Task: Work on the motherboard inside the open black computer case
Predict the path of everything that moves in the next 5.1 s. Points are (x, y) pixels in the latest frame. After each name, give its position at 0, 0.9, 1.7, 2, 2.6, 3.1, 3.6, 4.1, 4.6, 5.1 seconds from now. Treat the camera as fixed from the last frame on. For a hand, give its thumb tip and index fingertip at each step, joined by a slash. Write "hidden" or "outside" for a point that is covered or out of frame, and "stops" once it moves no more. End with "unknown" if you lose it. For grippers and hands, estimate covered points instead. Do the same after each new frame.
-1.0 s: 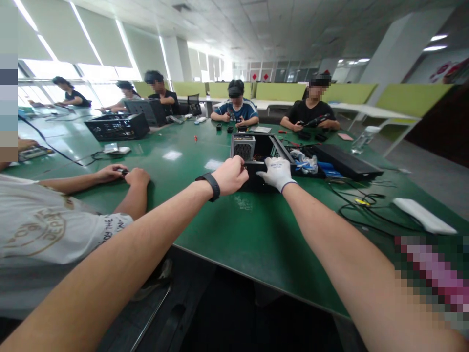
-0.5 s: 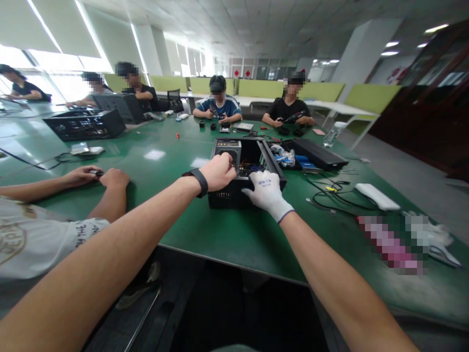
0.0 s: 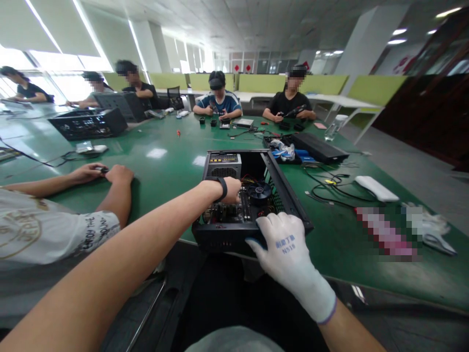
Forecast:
left hand: (238, 201)/(234, 194) (233, 207)/(230, 200) (232, 208)/(230, 200) (232, 207)/(230, 200) (232, 208)/(230, 200) (228, 209)/(229, 202) (225, 207)/(229, 204) (225, 209)/(229, 201) stops

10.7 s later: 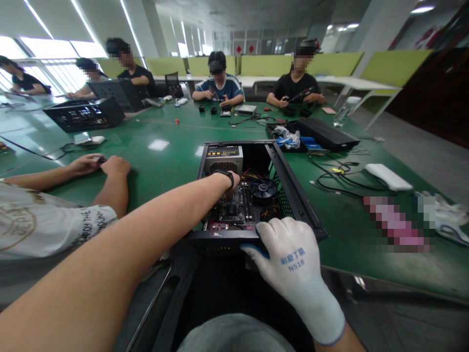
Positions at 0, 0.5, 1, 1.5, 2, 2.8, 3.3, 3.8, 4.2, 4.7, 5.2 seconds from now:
open black computer case: (251, 197) (250, 196) (250, 196) (250, 196) (251, 196) (250, 196) (250, 195) (250, 197) (251, 196) (245, 170) (242, 139)
left hand: (226, 203)/(230, 190) (227, 203)/(230, 190) (229, 204)/(231, 189) (231, 203)/(231, 190) (231, 204)/(231, 190) (233, 203)/(232, 190) (232, 202)/(231, 192) (227, 202)/(231, 191) (231, 203)/(231, 192) (233, 157)/(231, 154) (224, 149)/(219, 143)
right hand: (246, 242)/(261, 236) (248, 243)/(262, 237) (248, 243)/(262, 236) (248, 243)/(262, 236) (248, 244)/(262, 235) (249, 244)/(262, 236) (248, 243)/(262, 236) (248, 243)/(261, 235) (248, 243)/(262, 236) (242, 190)/(256, 183) (242, 147)/(246, 140)

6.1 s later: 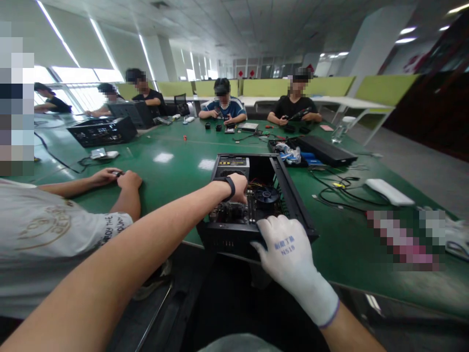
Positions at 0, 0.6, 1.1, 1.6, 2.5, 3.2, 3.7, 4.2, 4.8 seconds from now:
open black computer case: (254, 203) (258, 220) (258, 219) (257, 219) (257, 219) (257, 219) (258, 218) (258, 218) (248, 182)
left hand: (244, 201)/(242, 195) (235, 220)/(237, 211) (235, 222)/(237, 211) (236, 225)/(237, 212) (237, 224)/(238, 210) (236, 225)/(236, 209) (239, 224)/(237, 211) (241, 223)/(239, 211) (239, 166)/(235, 169)
right hand: (257, 240)/(262, 231) (265, 277)/(268, 269) (265, 276)/(269, 268) (265, 277)/(268, 267) (265, 277)/(268, 266) (265, 278)/(267, 264) (266, 277)/(268, 264) (260, 276)/(269, 267) (249, 198)/(259, 191)

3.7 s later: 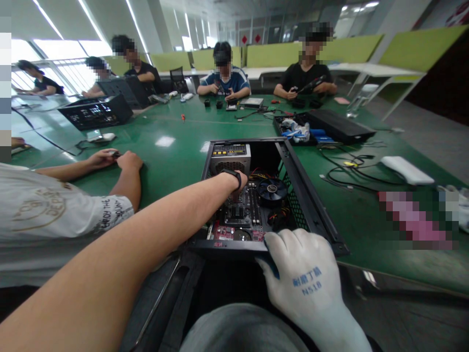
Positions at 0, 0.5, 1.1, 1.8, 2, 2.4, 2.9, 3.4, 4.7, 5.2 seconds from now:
open black computer case: (259, 198) (260, 198) (250, 160) (243, 130) (245, 134) (253, 165) (259, 199) stops
left hand: (240, 205)/(239, 192) (242, 203)/(241, 192) (239, 142)/(235, 146) (222, 141)/(220, 145) (223, 137)/(222, 137) (239, 155)/(237, 155) (236, 200)/(238, 189) (232, 202)/(237, 191) (241, 201)/(242, 191) (237, 205)/(239, 192)
right hand: (267, 257)/(269, 244) (261, 256)/(270, 247) (251, 178)/(262, 170) (246, 139)/(251, 131) (245, 147)/(252, 138) (253, 191)/(261, 182) (267, 252)/(272, 241) (268, 255)/(272, 244) stops

